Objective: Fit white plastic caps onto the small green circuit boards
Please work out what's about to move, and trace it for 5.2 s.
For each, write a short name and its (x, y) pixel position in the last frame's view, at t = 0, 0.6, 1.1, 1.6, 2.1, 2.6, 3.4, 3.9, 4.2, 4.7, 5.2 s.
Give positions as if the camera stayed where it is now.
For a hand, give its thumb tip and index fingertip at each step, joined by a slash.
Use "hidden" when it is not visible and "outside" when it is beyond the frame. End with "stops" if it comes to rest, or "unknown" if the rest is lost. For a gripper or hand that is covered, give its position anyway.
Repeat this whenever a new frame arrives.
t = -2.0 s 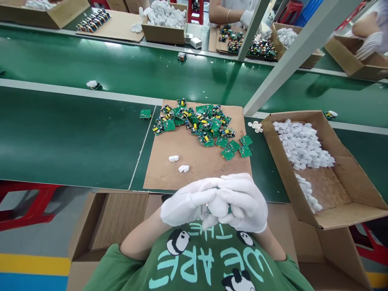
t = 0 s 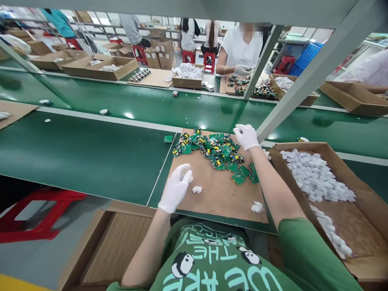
small green circuit board: (226, 169) (231, 134) stops
small green circuit board: hidden hidden (196, 168) (210, 183) (227, 197) (230, 194) (230, 197) (230, 213) (233, 211) (227, 208) (221, 212)
white plastic cap: (197, 190) (195, 189) (213, 189) (226, 195) (238, 193) (241, 197) (238, 199) (226, 210) (225, 207) (229, 213) (229, 215)
left hand: (189, 170)/(189, 166) (189, 153)/(191, 143) (196, 170)/(191, 159) (208, 182)/(206, 171) (223, 197)/(225, 181) (228, 203)/(229, 184) (222, 206)/(226, 182) (230, 200)/(236, 210) (236, 207)/(233, 210) (238, 214)/(239, 217) (233, 232)/(236, 231)
right hand: (234, 126)/(233, 128) (189, 196)/(195, 190) (213, 197)/(208, 184) (227, 199)/(227, 192) (240, 199)/(239, 193) (237, 202)/(243, 189) (230, 207)/(239, 194) (223, 217)/(223, 218) (225, 222)/(226, 203) (231, 231)/(231, 221) (226, 231)/(223, 202)

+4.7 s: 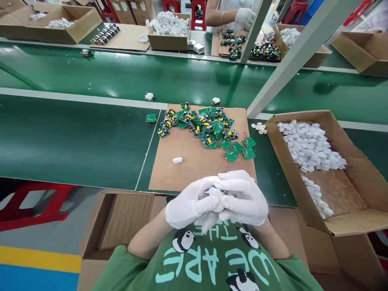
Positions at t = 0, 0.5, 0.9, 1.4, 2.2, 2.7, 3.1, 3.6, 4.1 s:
small green circuit board: (213, 192) (193, 196) hidden hidden (186, 200) hidden (181, 194) hidden hidden
white plastic cap: (215, 197) (207, 199) (206, 205) (206, 201) (204, 198) (200, 205) (200, 194) (198, 196) (201, 162)
left hand: (225, 198)/(228, 199) (220, 216)/(223, 216) (223, 205)/(227, 214) (227, 188)/(225, 210) (220, 211)/(224, 209) (217, 191)/(221, 213) (224, 203)/(228, 212) (223, 200)/(231, 204) (205, 168)/(208, 153)
right hand: (218, 215)/(217, 206) (211, 216)/(207, 188) (218, 220)/(206, 196) (215, 219)/(213, 181) (215, 206)/(205, 188) (213, 215)/(209, 204) (211, 203)/(212, 187) (213, 214)/(209, 186) (205, 167)/(201, 165)

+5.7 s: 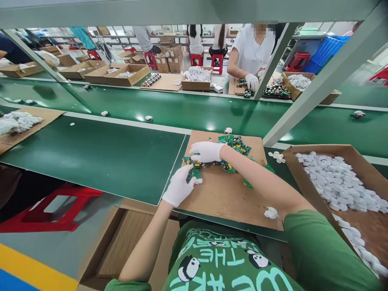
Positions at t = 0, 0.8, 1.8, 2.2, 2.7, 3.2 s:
white plastic cap: (198, 181) (213, 183) (256, 196) (257, 200) (251, 199) (241, 211)
small green circuit board: (194, 173) (194, 176) (244, 197) (245, 197) (244, 197) (235, 205)
left hand: (193, 176)/(194, 166) (194, 178)/(201, 168) (239, 190)/(243, 183) (242, 204)/(244, 183) (244, 208)/(245, 187) (248, 206)/(251, 206)

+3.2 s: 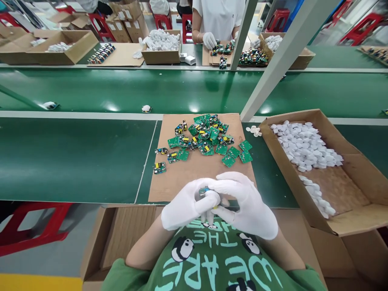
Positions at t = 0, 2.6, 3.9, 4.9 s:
white plastic cap: (212, 198) (214, 213) (209, 203) (218, 108)
small green circuit board: (206, 193) (206, 214) (202, 205) (218, 112)
left hand: (218, 193)/(224, 189) (222, 231)/(230, 231) (224, 216)/(226, 216) unknown
right hand: (215, 199)/(213, 187) (224, 236)/(215, 209) (215, 217)/(206, 198) (220, 110)/(227, 103)

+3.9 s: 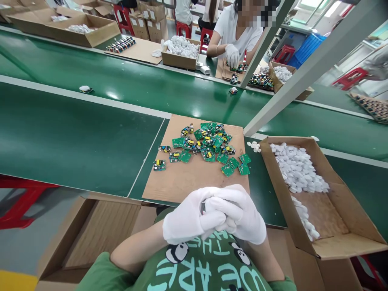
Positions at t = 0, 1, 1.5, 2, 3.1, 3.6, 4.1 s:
white plastic cap: (212, 206) (226, 118) (222, 121) stops
small green circuit board: (203, 208) (226, 122) (222, 124) stops
white plastic cap: hidden (244, 197) (244, 197) hidden (238, 186) (227, 192) (222, 191)
right hand: (217, 220)/(211, 201) (228, 121)/(235, 116) (258, 134)/(265, 112) (242, 201)/(245, 188) (240, 194)/(242, 181) (227, 203)/(225, 193) (225, 195)/(224, 181)

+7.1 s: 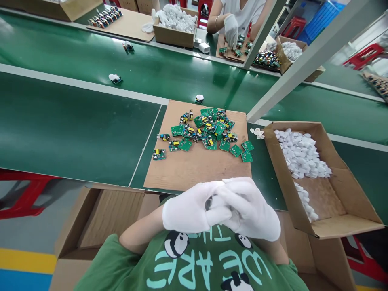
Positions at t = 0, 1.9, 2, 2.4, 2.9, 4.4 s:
small green circuit board: (209, 203) (208, 209) (208, 210) (213, 208) (208, 190) (206, 189)
white plastic cap: (218, 202) (217, 204) (216, 202) (219, 202) (216, 192) (212, 184)
right hand: (217, 213)/(215, 193) (223, 218)/(218, 195) (222, 215)/(219, 192) (223, 218)/(220, 204) (212, 199)/(217, 185) (209, 194)/(212, 176)

